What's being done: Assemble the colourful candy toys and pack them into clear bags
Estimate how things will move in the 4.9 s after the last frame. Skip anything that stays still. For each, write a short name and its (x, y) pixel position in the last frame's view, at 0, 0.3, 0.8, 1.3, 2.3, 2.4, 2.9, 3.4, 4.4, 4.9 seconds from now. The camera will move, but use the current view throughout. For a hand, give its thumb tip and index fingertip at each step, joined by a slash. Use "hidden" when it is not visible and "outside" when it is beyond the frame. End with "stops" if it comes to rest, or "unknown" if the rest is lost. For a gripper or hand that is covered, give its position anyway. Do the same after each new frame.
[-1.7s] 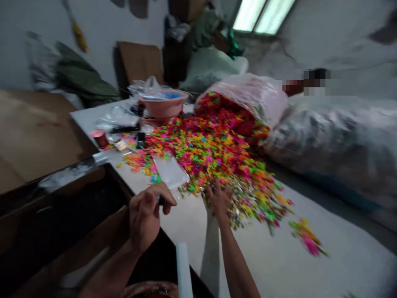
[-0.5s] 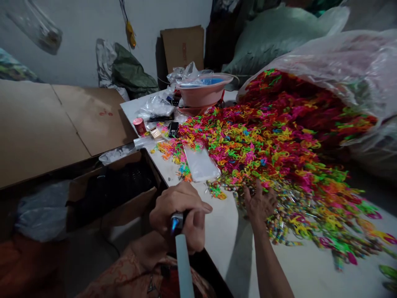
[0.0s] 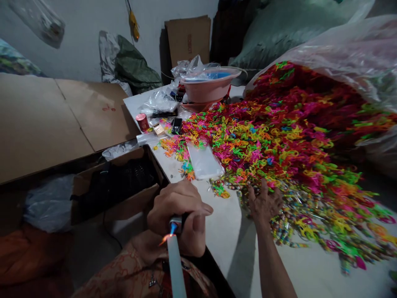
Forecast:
small lighter: (176, 224) (174, 220) (166, 128) (167, 130) hidden hidden hidden hidden hidden hidden
left hand: (206, 207)/(208, 213) (201, 207)/(207, 211) (167, 120)/(169, 122) unknown
right hand: (250, 185)/(263, 179) (250, 184)/(264, 179) (252, 185)/(265, 177) (252, 184)/(265, 178) (270, 228)/(272, 217) (270, 228)/(276, 219) (211, 191)/(213, 181) (279, 253)/(296, 246) (337, 222)/(335, 215) (382, 187)/(376, 190)

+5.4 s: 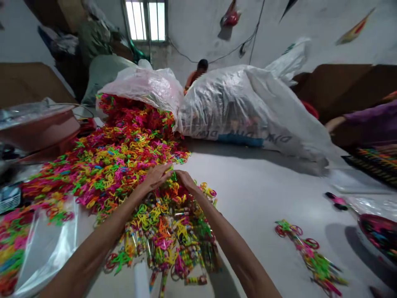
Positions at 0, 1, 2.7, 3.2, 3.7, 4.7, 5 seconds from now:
left hand: (170, 172)/(172, 166) (179, 284)/(185, 260) (166, 282)/(180, 275) unknown

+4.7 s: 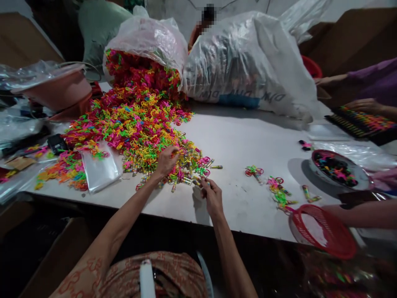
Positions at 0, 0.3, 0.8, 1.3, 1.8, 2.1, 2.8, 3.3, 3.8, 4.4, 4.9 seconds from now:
yellow toy bicycle: hidden hidden hidden (183, 201) (187, 194) (184, 191) (183, 194) (185, 199) (188, 203) (214, 180) (233, 174)
red toy bicycle: hidden hidden (196, 174) (232, 177) (274, 184) (274, 184) (274, 184) (274, 184) (274, 184) (274, 184) hidden
clear candy tube: hidden hidden hidden hidden (200, 187) (223, 195) (196, 192) (198, 202) (200, 203) (227, 184) hidden
left hand: (178, 153)/(180, 152) (176, 159)/(174, 154) (178, 172)/(180, 163) (180, 198)/(186, 198) (182, 192)/(186, 191) (185, 192)/(188, 188) (185, 191)/(181, 190) (187, 197)/(183, 197) (190, 200)/(187, 199) (186, 188)/(187, 185) (179, 173)/(183, 171)

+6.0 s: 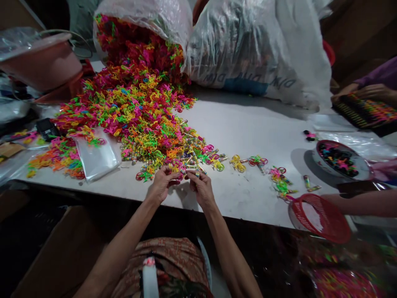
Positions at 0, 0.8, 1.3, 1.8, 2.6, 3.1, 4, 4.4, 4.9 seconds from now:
pink-wheeled toy bicycle: (176, 176) (182, 182) (215, 177) (247, 169) (247, 169) (247, 169) hidden hidden hidden
pink and green toy bicycle: hidden hidden hidden hidden (180, 181) (182, 188) (246, 168) stops
yellow-green toy bicycle: hidden hidden hidden hidden hidden hidden hidden (195, 140) (196, 163)
clear candy tube: (192, 171) (196, 181) (226, 179) (255, 176) (255, 176) (255, 176) hidden hidden hidden
clear candy tube: hidden hidden hidden (202, 176) (191, 178) (192, 187) hidden hidden hidden
left hand: (180, 173)/(174, 168) (186, 186)/(184, 189) (184, 179)/(184, 182) (181, 165)/(184, 168) (183, 178)/(181, 174) (185, 190)/(186, 185) (198, 151)/(204, 151) (194, 145)/(200, 145) (198, 161)/(194, 155)
right hand: (187, 172)/(187, 171) (193, 182)/(192, 184) (225, 175)/(224, 178) (203, 186)/(204, 181) (187, 177)/(186, 177) (187, 184)/(189, 185) (206, 175)/(202, 172) (206, 172)/(205, 174) (207, 168)/(209, 166)

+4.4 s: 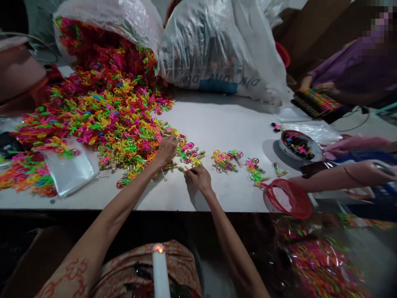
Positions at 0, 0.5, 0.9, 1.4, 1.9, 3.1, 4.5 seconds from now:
yellow-green toy bicycle: (175, 141) (176, 163) (200, 166) (209, 166) stops
orange toy bicycle: hidden hidden hidden (158, 146) (162, 183) (156, 193) (170, 193)
clear candy tube: (184, 170) (187, 168) (210, 168) (216, 172) stops
left hand: (174, 146)/(180, 145) (177, 161)/(174, 155) (179, 167)/(184, 160) (162, 148)/(161, 147) (164, 176)/(167, 165) (158, 186)/(155, 178) (167, 189)/(168, 184)
right hand: (188, 170)/(188, 173) (186, 167)/(188, 164) (208, 169)/(212, 167) (181, 171)/(182, 171) (170, 171)/(170, 171) (163, 187)/(163, 185) (181, 184)/(182, 186)

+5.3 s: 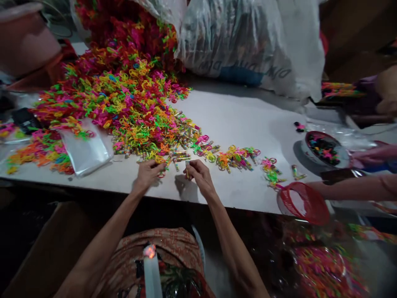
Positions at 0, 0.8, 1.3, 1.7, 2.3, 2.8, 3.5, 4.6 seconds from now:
green toy bicycle with orange and red wheels: (161, 169) (173, 177) (175, 180) (194, 169) (215, 164) stops
lime green toy bicycle: hidden hidden hidden hidden hidden (161, 161) (170, 168) (177, 178)
clear candy tube: hidden hidden hidden hidden hidden (180, 161) (186, 167) (186, 180)
left hand: (165, 163)/(160, 171) (173, 176)/(170, 171) (175, 178)/(170, 177) (171, 168)/(170, 166) (151, 150)/(151, 144) (165, 158)/(161, 159) (175, 170)/(170, 170) (180, 177)/(175, 176)
right hand: (185, 163)/(185, 165) (179, 174)/(177, 175) (181, 176)/(180, 177) (205, 167)/(203, 168) (183, 155)/(179, 155) (177, 157)/(183, 157) (186, 168)/(185, 168) (185, 179)/(186, 176)

